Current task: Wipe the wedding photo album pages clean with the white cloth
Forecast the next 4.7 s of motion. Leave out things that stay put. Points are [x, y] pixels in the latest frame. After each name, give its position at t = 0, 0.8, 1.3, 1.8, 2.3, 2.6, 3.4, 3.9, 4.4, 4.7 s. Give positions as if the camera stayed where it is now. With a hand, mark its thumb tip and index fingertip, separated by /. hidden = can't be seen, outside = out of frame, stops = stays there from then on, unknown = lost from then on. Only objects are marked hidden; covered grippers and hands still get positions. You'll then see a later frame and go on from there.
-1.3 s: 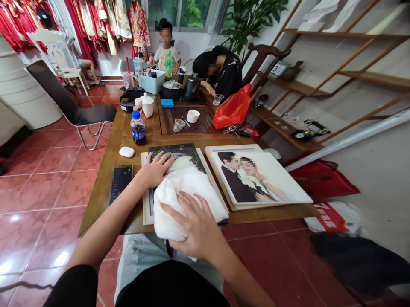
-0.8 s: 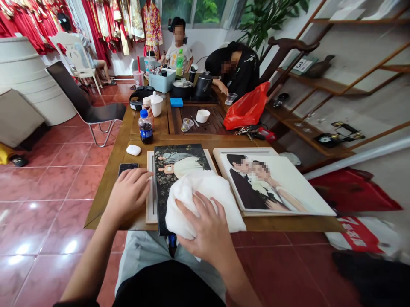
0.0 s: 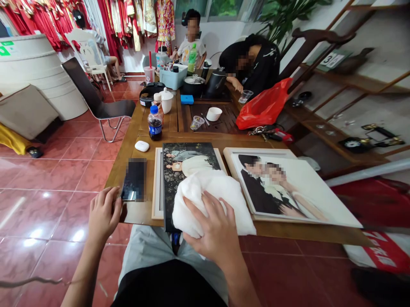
left hand: [118, 199]/[119, 189] [126, 184]/[129, 174] [126, 184]/[129, 175] [126, 186]/[130, 179] [123, 186]/[127, 179] [120, 183]/[124, 178] [122, 184]/[126, 178] [123, 186]/[125, 175] [127, 189]/[127, 175] [127, 190]/[127, 175]

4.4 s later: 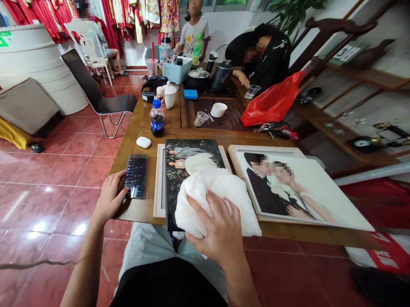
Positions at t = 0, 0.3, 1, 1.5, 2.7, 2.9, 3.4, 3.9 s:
left hand: [127, 186]/[128, 172] [128, 187]/[128, 172] [117, 184]/[121, 175] [122, 194]/[127, 185] [130, 193]/[132, 180] [136, 192]/[139, 178] [128, 200]/[134, 191] [131, 199]/[135, 186]

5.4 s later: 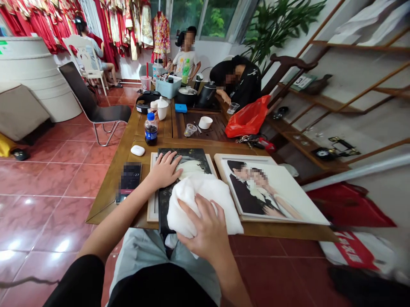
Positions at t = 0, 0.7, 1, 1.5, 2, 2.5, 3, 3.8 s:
white cloth: [202, 204] [192, 209] [212, 206] [191, 203] [207, 201] [212, 197] [196, 197] [196, 160]
right hand: [178, 226]/[177, 200] [167, 239]/[164, 208] [188, 226]/[186, 200] [164, 233]/[163, 201] [183, 219]/[182, 194] [190, 211]/[188, 189] [175, 220]/[171, 192] [183, 165]/[182, 150]

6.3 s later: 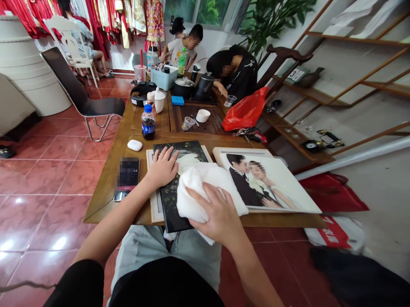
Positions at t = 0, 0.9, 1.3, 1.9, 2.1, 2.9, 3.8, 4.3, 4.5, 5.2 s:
white cloth: [209, 194] [205, 179] [198, 154] [206, 173] [212, 188] [210, 197] [200, 200] [212, 198] [199, 197] [209, 193]
right hand: [189, 215]/[185, 190] [188, 197]/[184, 173] [183, 162]/[182, 145] [194, 191]/[189, 169] [198, 206]/[192, 183] [187, 223]/[182, 196] [175, 231]/[172, 201] [189, 219]/[186, 194] [174, 224]/[171, 196] [187, 210]/[185, 186]

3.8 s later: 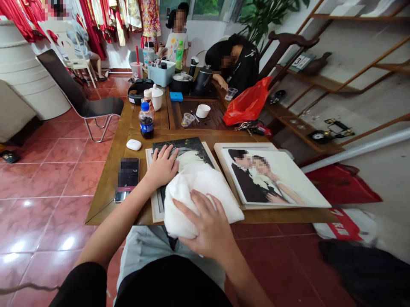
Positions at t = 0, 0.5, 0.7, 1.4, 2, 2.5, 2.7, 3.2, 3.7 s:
white cloth: [201, 199] [213, 197] [200, 195] [210, 192] [213, 189] [242, 178] [320, 171] [262, 173] [270, 175]
right hand: [177, 231]/[173, 200] [191, 218]/[187, 193] [176, 224]/[171, 195] [189, 210]/[185, 185] [191, 207]/[189, 183] [226, 195]/[240, 173] [273, 195]/[332, 173] [244, 176]/[243, 161] [232, 227]/[228, 229]

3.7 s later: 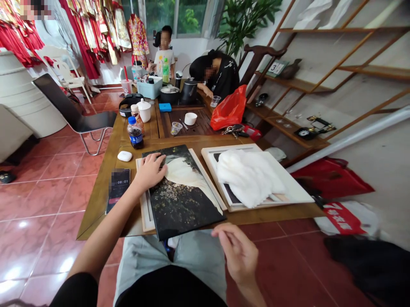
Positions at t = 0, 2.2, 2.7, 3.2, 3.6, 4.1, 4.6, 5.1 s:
left hand: [165, 165]/[165, 156] [131, 129]/[154, 129] [140, 140]/[157, 142] unknown
right hand: [218, 230]/[215, 233] [204, 232]/[183, 226] [183, 226]/[165, 219] [182, 225]/[164, 218] [178, 228]/[164, 217] [174, 229]/[163, 215] [174, 232]/[165, 212] [195, 221]/[188, 201]

